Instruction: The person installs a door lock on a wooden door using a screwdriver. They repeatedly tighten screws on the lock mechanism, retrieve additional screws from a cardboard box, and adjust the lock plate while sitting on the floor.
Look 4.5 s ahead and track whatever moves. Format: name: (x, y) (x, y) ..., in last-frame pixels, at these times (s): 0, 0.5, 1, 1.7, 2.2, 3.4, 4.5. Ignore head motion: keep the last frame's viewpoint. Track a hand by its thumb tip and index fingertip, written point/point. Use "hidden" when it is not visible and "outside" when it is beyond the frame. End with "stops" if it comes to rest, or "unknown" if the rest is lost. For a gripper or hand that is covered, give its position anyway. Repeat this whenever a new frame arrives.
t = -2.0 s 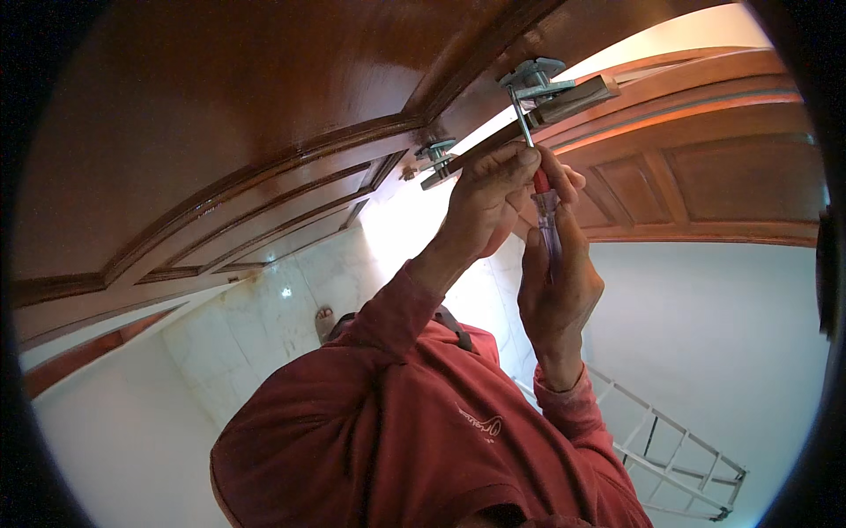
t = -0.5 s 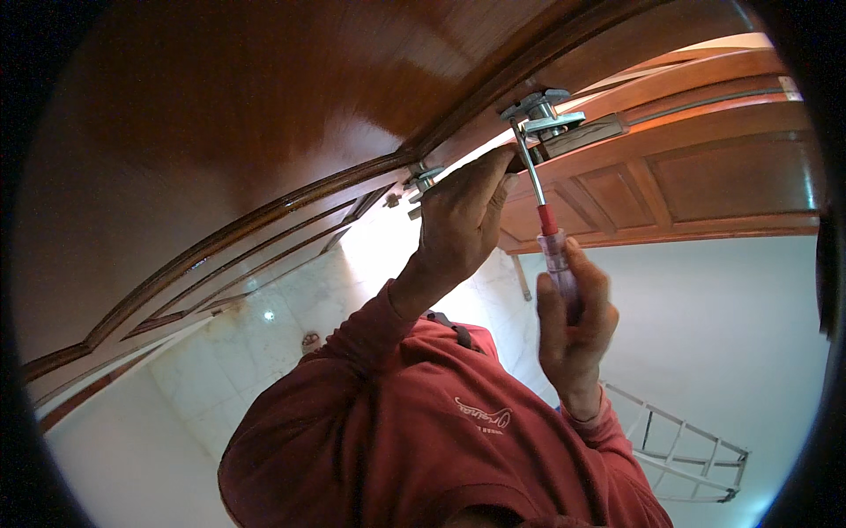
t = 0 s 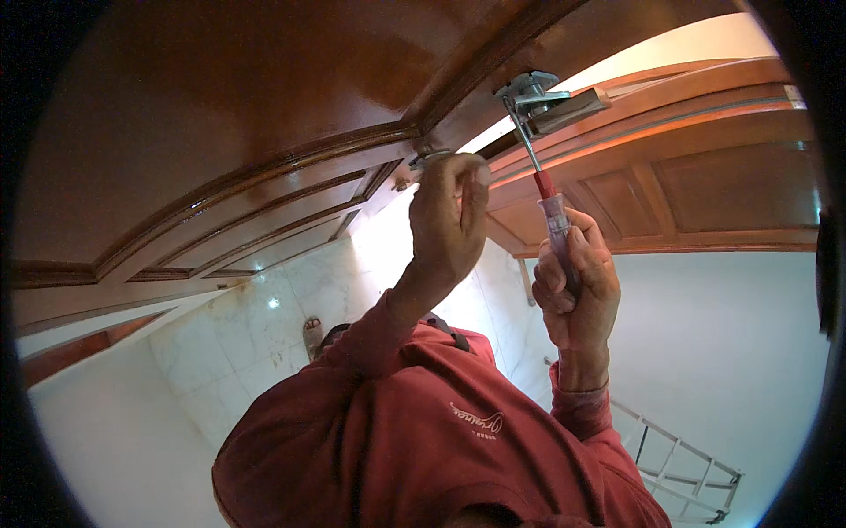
red and clear handled screwdriver: (546, 189) (537, 193) (536, 185) (541, 185) (526, 195) (527, 200) (540, 195)
left hand: (482, 174)/(478, 151) (518, 156)/(547, 169) (486, 169)/(472, 140) (500, 157)/(495, 133) (504, 154)/(504, 130) (510, 155)/(542, 178) (525, 144)/(551, 171)
right hand: (582, 228)/(559, 209) (525, 246)/(560, 204) (575, 222)/(553, 223) (548, 228)/(558, 211) (531, 239)/(541, 219) (556, 239)/(541, 222) (572, 237)/(543, 216)

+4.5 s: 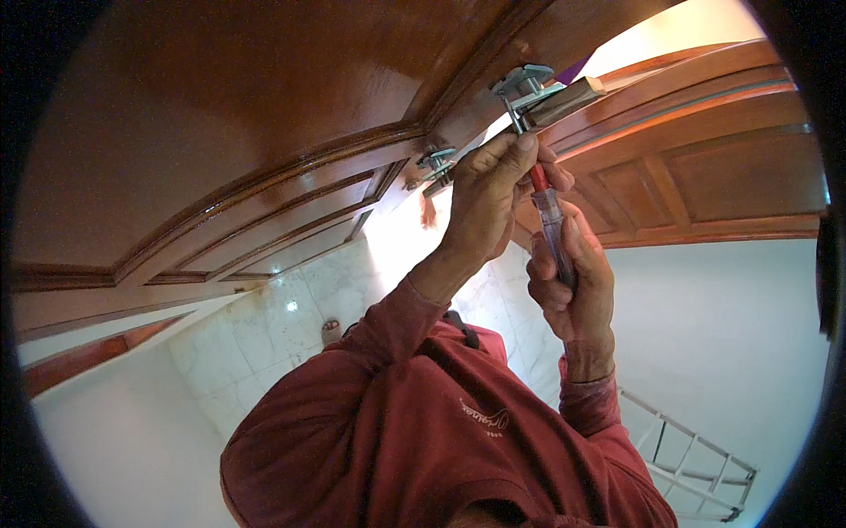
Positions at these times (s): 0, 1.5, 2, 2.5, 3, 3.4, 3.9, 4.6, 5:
red and clear handled screwdriver: (541, 185) (534, 186) (531, 187) (533, 189) (540, 196) (517, 200) (600, 270) (566, 241) (568, 231)
wooden panel door with long pull handle: (291, 145) (282, 148) (264, 158) (282, 125) (287, 119) (201, 131) (174, 112) (151, 145) (79, 308)
left hand: (523, 136)/(551, 161) (498, 149)/(490, 120) (511, 149)/(540, 158) (497, 165)/(494, 144) (492, 166)/(492, 145) (478, 147)/(470, 126) (481, 167)/(458, 139) (530, 186)/(480, 144) (455, 227)/(414, 201)
right hand: (574, 223)/(546, 205) (563, 214)/(537, 206) (533, 232)/(552, 193) (535, 242)/(550, 201) (566, 241)/(554, 223) (537, 235)/(521, 211) (605, 297)/(601, 281) (586, 263)/(564, 247) (576, 264)/(559, 240)

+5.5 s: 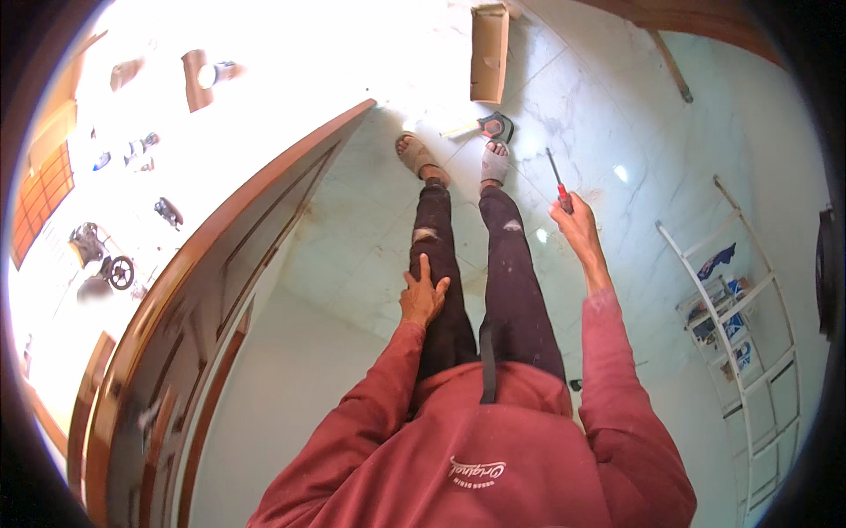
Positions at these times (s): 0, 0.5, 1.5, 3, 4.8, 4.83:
red and clear handled screwdriver: (562, 189) (490, 57) (502, 65) (333, 500) (187, 406) (184, 407)
left hand: (443, 281)/(423, 262) (418, 241)/(400, 220) (419, 238)/(396, 218) (212, 502)/(214, 507) (116, 394)/(116, 379) (114, 396)/(115, 381)
right hand: (551, 201)/(558, 203) (485, 67)/(492, 67) (498, 73)/(507, 72) (388, 511)/(367, 504) (221, 440)/(207, 418) (219, 440)/(205, 419)

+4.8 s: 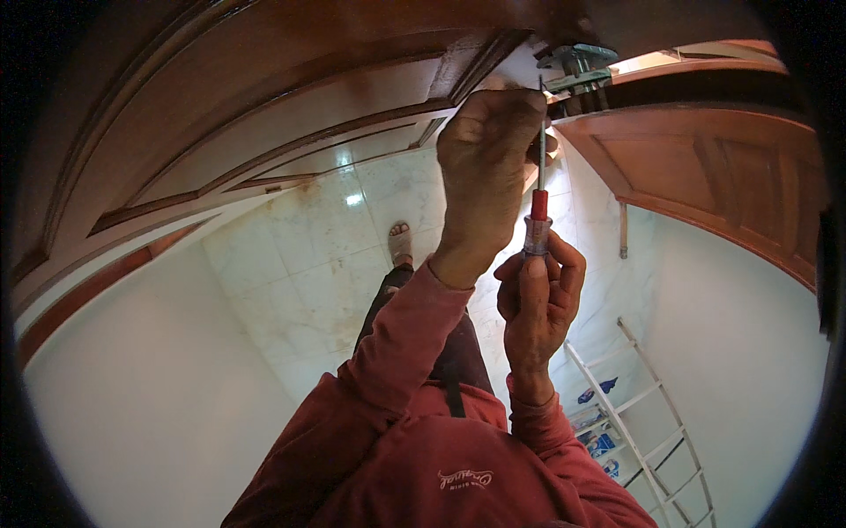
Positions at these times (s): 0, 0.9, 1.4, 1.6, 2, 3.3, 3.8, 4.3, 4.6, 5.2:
red and clear handled screwdriver: (539, 205) (556, 234) (560, 241) (563, 235) (579, 233) (570, 221) (571, 223) (571, 225) (580, 229) (571, 216)
small dark screw: (541, 82) (529, 108) (533, 113) (533, 106) (559, 93) (553, 94) (551, 94) (549, 100) (554, 102) (558, 92)
left hand: (535, 104)/(535, 106) (522, 134)/(521, 126) (529, 152)/(533, 120) (523, 173)/(530, 157) (561, 198)/(598, 214) (577, 181)/(593, 196) (553, 153)/(554, 129) (558, 172)/(549, 127) (567, 192)/(601, 201) (563, 181)/(588, 200)
right hand: (538, 261)/(544, 230) (537, 288)/(567, 261) (545, 297)/(573, 268) (552, 292)/(580, 262) (603, 284)/(579, 255) (604, 286)/(575, 249) (583, 279)/(568, 254) (578, 277)/(572, 247) (615, 266)/(574, 258) (585, 260)/(568, 236)

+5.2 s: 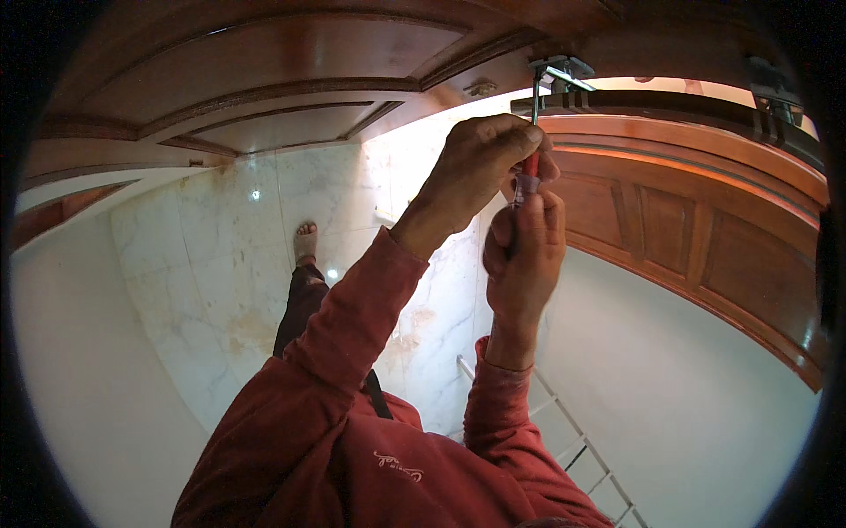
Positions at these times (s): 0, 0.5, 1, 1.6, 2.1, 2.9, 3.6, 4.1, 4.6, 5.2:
red and clear handled screwdriver: (530, 161) (529, 160) (531, 164) (529, 187) (529, 171) (539, 164) (542, 86) (528, 191) (531, 158) (534, 161)
left hand: (535, 127)/(546, 151) (537, 126)/(544, 147) (539, 127)/(546, 153) (547, 127)/(544, 153) (546, 123)/(544, 140) (550, 119)/(550, 151) (557, 115)/(539, 131) (563, 114)/(538, 125) (547, 117)/(527, 134) (556, 121)/(544, 145)
right hand: (536, 200)/(521, 182) (533, 204)/(519, 184) (543, 208)/(527, 188) (515, 201)/(524, 188) (522, 206)/(517, 193) (525, 204)/(535, 187) (540, 192)/(513, 183) (542, 187)/(526, 186) (536, 188)/(509, 174) (560, 203)/(513, 194)

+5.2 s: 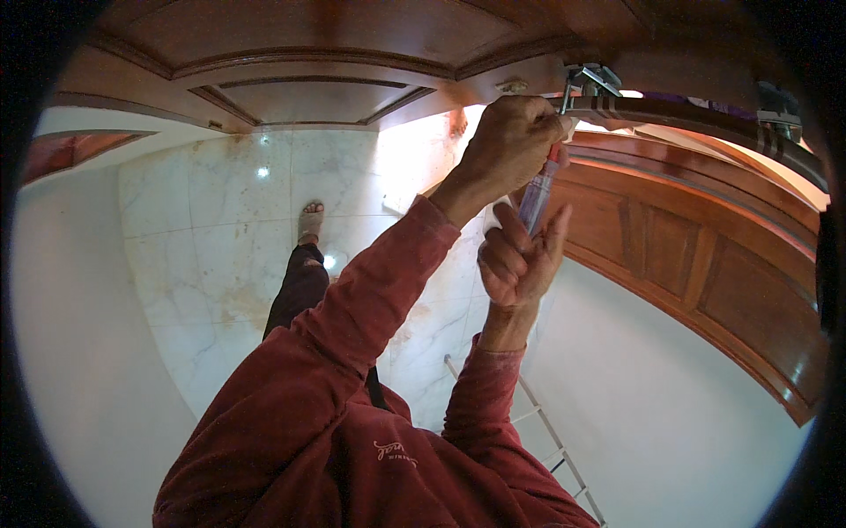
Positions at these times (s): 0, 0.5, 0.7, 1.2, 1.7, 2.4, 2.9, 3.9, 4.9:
red and clear handled screwdriver: (550, 161) (546, 167) (550, 165) (551, 154) (504, 174) (396, 238) (418, 317) (389, 260) (435, 247)
wooden panel door with long pull handle: (390, 48) (390, 48) (390, 48) (390, 48) (390, 48) outside outside (313, 81) (313, 81)
left hand: (575, 126)/(561, 148) (577, 124)/(572, 143) (573, 123)/(566, 141) (558, 117)/(560, 132) (517, 91)/(508, 81) (522, 117)/(514, 107) (515, 101)/(514, 94) (371, 251)/(370, 258) (296, 219)/(296, 200)
right hand: (570, 203)/(526, 189) (557, 201)/(526, 189) (543, 197)/(536, 192) (553, 192)/(533, 184) (483, 205)/(484, 204) (385, 263)/(398, 250) (414, 327)/(414, 319) (381, 254)/(377, 254) (432, 238)/(430, 240)

